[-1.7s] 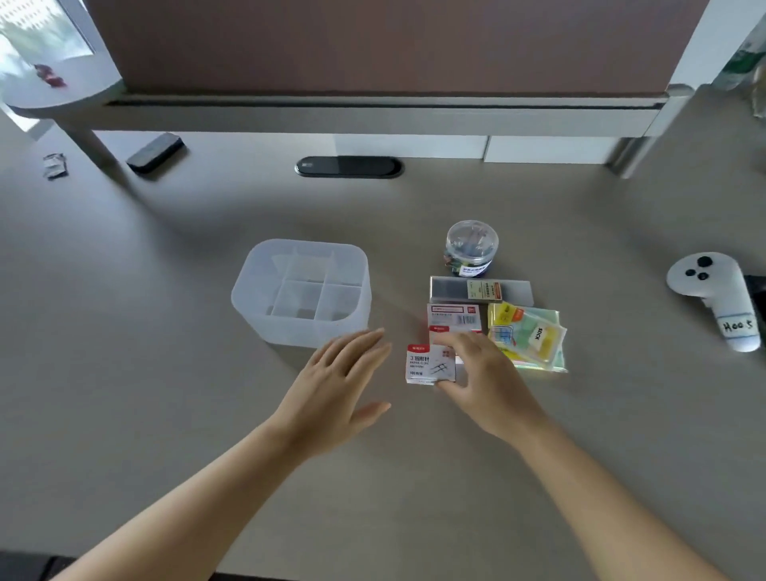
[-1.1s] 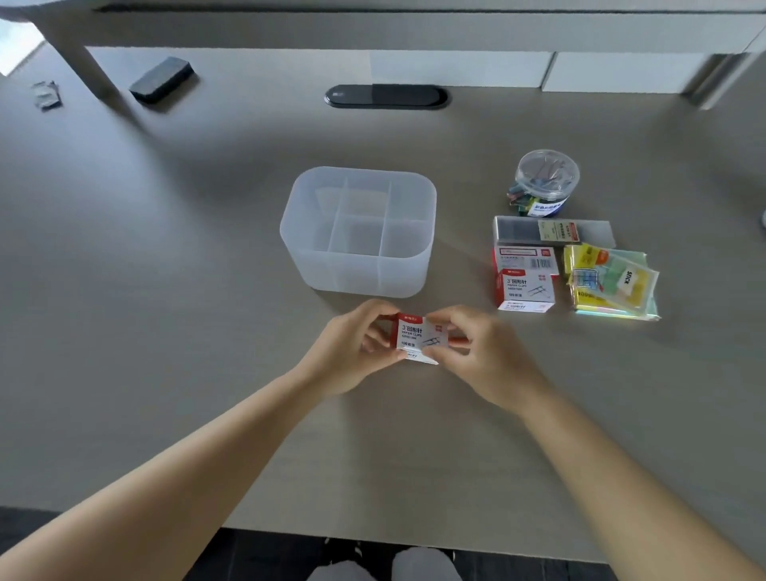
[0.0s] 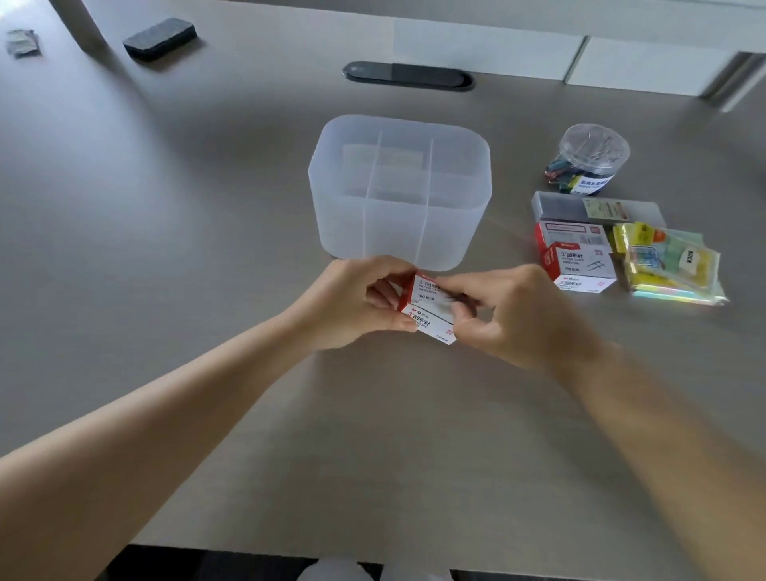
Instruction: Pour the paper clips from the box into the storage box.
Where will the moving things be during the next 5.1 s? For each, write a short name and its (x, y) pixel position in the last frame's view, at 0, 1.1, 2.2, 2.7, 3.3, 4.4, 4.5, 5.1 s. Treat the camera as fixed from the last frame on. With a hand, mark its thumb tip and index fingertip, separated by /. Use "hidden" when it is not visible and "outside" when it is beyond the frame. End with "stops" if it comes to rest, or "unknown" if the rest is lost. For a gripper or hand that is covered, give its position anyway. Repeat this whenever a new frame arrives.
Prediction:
red and white paper clip box: (430, 308) (416, 308) (331, 147) (350, 119) (358, 130) stops
left hand: (415, 328)/(428, 279) (399, 328)/(402, 276) (315, 113)/(329, 85) (301, 91)/(351, 61) (314, 113)/(367, 70) (314, 120)/(352, 72) (312, 121)/(352, 74) (319, 134)/(351, 70)
right hand: (452, 296)/(432, 290) (440, 252)/(466, 264) (368, 134)/(342, 92) (363, 118)/(365, 75) (348, 139)/(361, 92) (345, 146)/(357, 96) (342, 146)/(356, 94) (350, 152)/(353, 103)

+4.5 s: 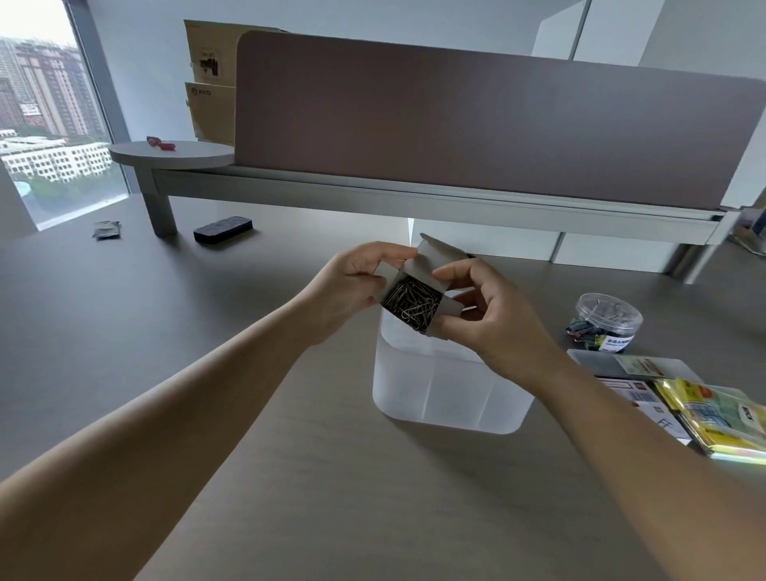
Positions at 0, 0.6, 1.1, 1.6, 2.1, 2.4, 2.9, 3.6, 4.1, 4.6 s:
red and white paper clip box: (416, 298) (417, 301) (422, 301) (424, 302) (423, 300) (418, 301) (419, 300) (432, 296) (417, 298) (417, 293)
left hand: (374, 290)/(415, 256) (380, 299)/(413, 253) (386, 295)/(420, 254) (388, 299)/(420, 256) (389, 299)/(421, 254) (384, 298)/(414, 255) (387, 295)/(413, 253) (396, 293)/(426, 253) (387, 290)/(413, 249) (385, 292)/(415, 253)
right hand: (415, 310)/(429, 271) (418, 315)/(424, 277) (423, 313)/(434, 275) (431, 312)/(434, 276) (427, 318)/(430, 282) (424, 323)/(423, 286) (429, 320)/(424, 288) (443, 319)/(436, 282) (425, 321)/(419, 292) (434, 319)/(418, 294)

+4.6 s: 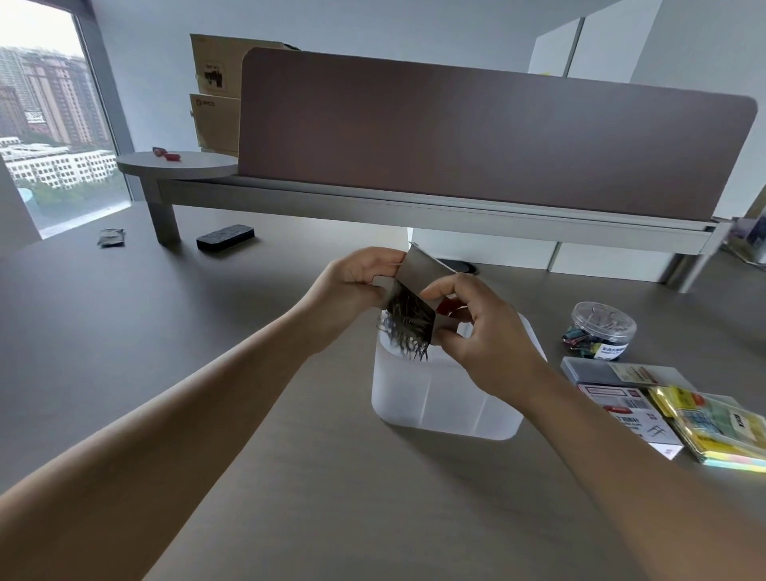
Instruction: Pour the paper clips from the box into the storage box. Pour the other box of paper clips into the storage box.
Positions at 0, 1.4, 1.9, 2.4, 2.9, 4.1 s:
red and white paper clip box: (415, 302) (405, 305) (402, 290) (328, 311) (290, 368) (283, 371)
red and white paper clip box: (647, 430) (647, 430) (647, 430) (647, 430) (647, 430) (529, 494)
left hand: (384, 301)/(413, 263) (363, 301)/(388, 259) (362, 284)/(395, 245) (318, 309)/(310, 275) (292, 364)/(255, 324) (484, 530)/(462, 432)
right hand: (432, 327)/(416, 303) (429, 328)/(413, 312) (418, 308)/(409, 267) (409, 321)/(407, 291) (437, 374)/(436, 349) (515, 490)/(506, 426)

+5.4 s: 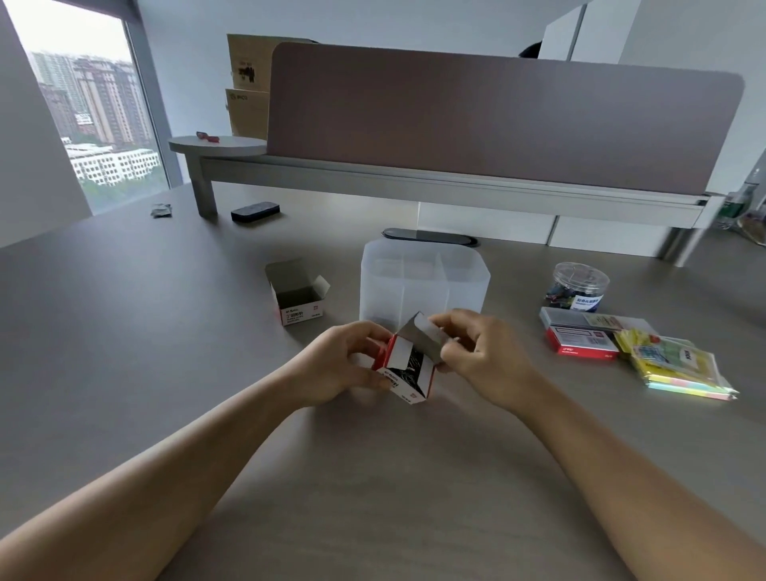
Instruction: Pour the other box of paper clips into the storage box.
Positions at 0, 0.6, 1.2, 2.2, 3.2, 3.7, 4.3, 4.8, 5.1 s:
red and white paper clip box: (407, 365) (381, 334) (389, 221) (394, 223) (389, 226) (385, 227) (384, 226) (387, 229) (388, 231)
left hand: (392, 384)/(403, 345) (364, 355)/(372, 321) (380, 217)/(390, 207) (387, 243)/(399, 210) (369, 240)/(388, 216) (370, 242)/(386, 222) (363, 235)/(382, 219) (362, 244)/(384, 222) (358, 246)/(383, 223)
right hand: (437, 338)/(413, 326) (395, 307)/(399, 312) (403, 215)/(407, 209) (402, 231)/(405, 216) (401, 248)/(391, 225) (400, 249)/(392, 220) (401, 251)/(390, 224) stops

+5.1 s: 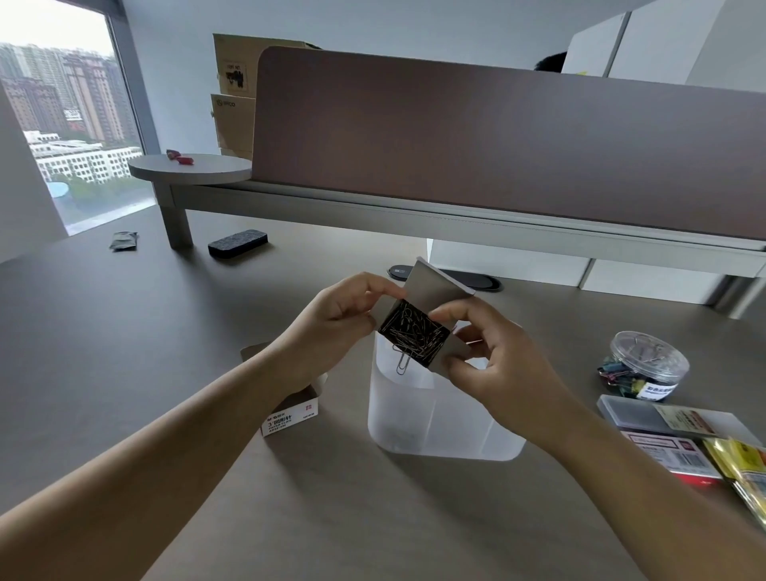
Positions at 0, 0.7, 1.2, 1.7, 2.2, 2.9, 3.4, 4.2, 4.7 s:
left hand: (366, 325)/(405, 302) (364, 340)/(394, 312) (363, 341)/(386, 318) (362, 345)/(387, 315) (362, 338)/(386, 310) (357, 335)/(383, 315) (357, 337)/(384, 314) (360, 330)/(380, 311) (383, 321)/(395, 298)
right hand: (433, 350)/(426, 324) (433, 356)/(417, 331) (439, 357)/(416, 332) (443, 357)/(411, 325) (437, 354)/(409, 326) (445, 353)/(412, 330) (440, 356)/(410, 333) (439, 350)/(409, 326) (442, 342)/(414, 323)

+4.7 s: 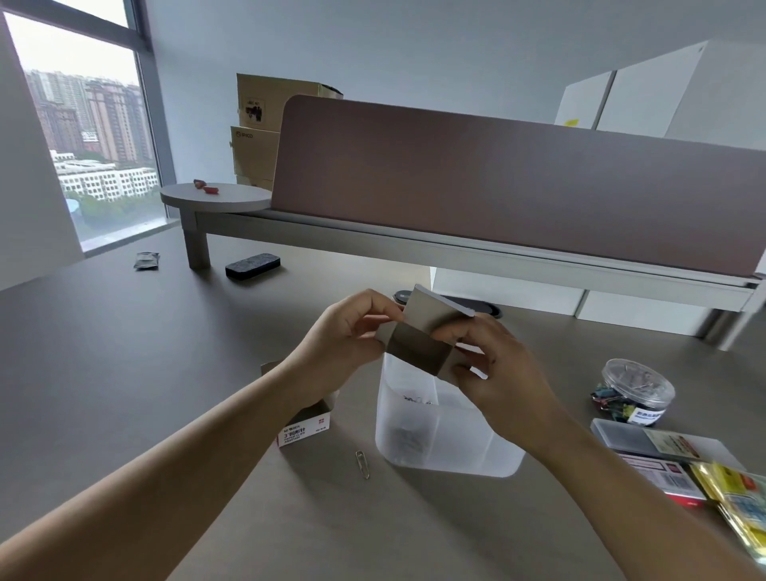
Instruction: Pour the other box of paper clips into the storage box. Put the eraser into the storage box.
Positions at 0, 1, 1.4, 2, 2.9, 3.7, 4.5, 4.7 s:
red and white paper clip box: (421, 341) (286, 454) (278, 437) (285, 433) (237, 461) stops
flat red and white box with barcode: (664, 479) (664, 479) (664, 479) (664, 479) (664, 479) (620, 513) (539, 521) (521, 509)
single metal paper clip: (363, 465) hidden hidden (427, 394) hidden hidden hidden hidden
left hand: (393, 342)/(405, 321) (259, 515)/(263, 463) (254, 460)/(260, 421) (306, 424)/(304, 377) outside/(510, 514) outside/(536, 489) (548, 570)/(527, 505) (521, 551)/(505, 485)
right hand: (445, 362)/(422, 344) (351, 488)/(349, 436) (368, 483)/(354, 477) (427, 368)/(417, 365) outside/(610, 531) (617, 531)/(614, 474) (564, 514)/(595, 528) (545, 497)/(566, 512)

